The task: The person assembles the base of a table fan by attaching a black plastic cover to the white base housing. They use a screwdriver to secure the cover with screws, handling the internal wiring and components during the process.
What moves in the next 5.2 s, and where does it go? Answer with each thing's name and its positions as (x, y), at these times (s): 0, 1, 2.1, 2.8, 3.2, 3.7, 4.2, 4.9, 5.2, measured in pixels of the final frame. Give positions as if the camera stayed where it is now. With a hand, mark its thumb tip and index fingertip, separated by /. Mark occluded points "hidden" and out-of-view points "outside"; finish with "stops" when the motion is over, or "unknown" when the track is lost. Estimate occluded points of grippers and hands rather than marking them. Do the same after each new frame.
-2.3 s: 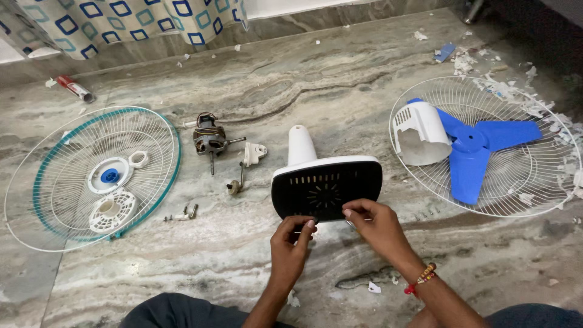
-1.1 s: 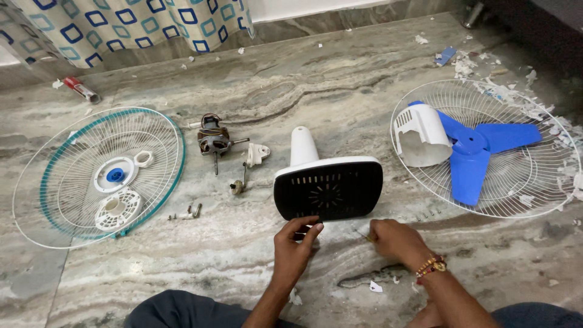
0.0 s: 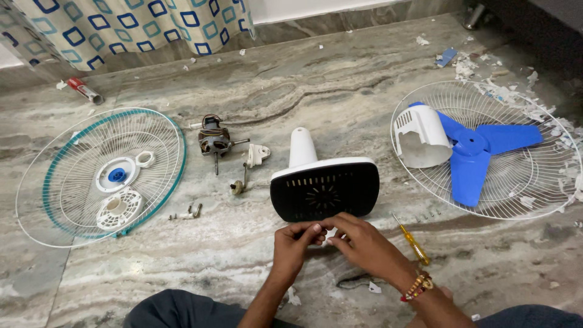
small dark rubber foot: (323, 231) (299, 217) (297, 214) (295, 215) (314, 217) (356, 196) (351, 212) (345, 215) (346, 215)
small metal screw: hidden hidden hidden hidden (389, 184) (386, 185) (357, 209) (347, 214) (347, 214)
left hand: (317, 226)/(322, 225) (291, 215)/(296, 210) (295, 217)/(296, 207) (291, 218)/(291, 209) (311, 222)/(309, 211) (348, 203)/(347, 191) (343, 215)/(345, 202) (339, 216)/(340, 205) (340, 218)/(342, 206)
right hand: (329, 241)/(323, 223) (439, 211)/(439, 209) (425, 219)/(429, 218) (398, 193)/(398, 188) (389, 185)/(392, 182) (388, 188)/(385, 181) (360, 209)/(356, 200) (356, 217)/(352, 209) (356, 217)/(349, 206)

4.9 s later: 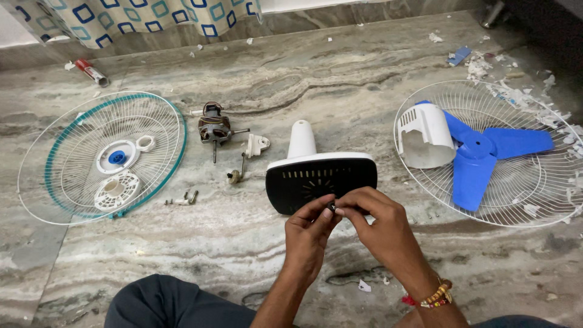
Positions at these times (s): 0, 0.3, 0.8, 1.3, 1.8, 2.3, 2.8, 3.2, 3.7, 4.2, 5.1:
small dark rubber foot: (332, 207) (333, 207) (339, 208) (376, 184) (371, 173) (366, 174) (366, 172) (365, 169) (365, 169) (365, 161) (365, 161)
small metal screw: (332, 206) (333, 206) (347, 194) (359, 182) (370, 172) (365, 174) (365, 172) (365, 170) (365, 170) (364, 163) (364, 163)
left hand: (328, 209)/(331, 198) (329, 211)/(332, 199) (334, 209)/(323, 189) (349, 168)/(341, 140) (350, 180)/(323, 168) (350, 178)/(322, 166) (349, 179)/(322, 169) (351, 178)/(324, 166) (360, 173)/(324, 167) (363, 169)/(323, 163) (358, 168)/(319, 163)
right hand: (343, 210)/(340, 201) (343, 210)/(338, 199) (345, 211)/(343, 197) (377, 192)/(379, 178) (373, 182)/(373, 172) (368, 183)/(368, 173) (368, 181)/(368, 171) (370, 178)/(373, 172) (371, 175)/(374, 173) (409, 185)/(412, 179) (395, 228)/(405, 225)

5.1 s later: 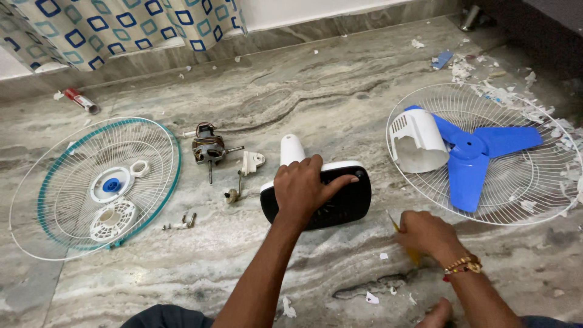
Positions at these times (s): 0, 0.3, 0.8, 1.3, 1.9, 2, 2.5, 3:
yellow-handled screwdriver: (405, 241) (394, 194) (385, 199) (382, 201) (384, 196) stops
right hand: (397, 236)/(407, 232) (388, 205)/(396, 198) (381, 208)/(389, 197) (376, 205)/(385, 200) (377, 199)/(383, 191) (378, 201)/(383, 190) (376, 202)/(382, 198) (377, 202)/(382, 196)

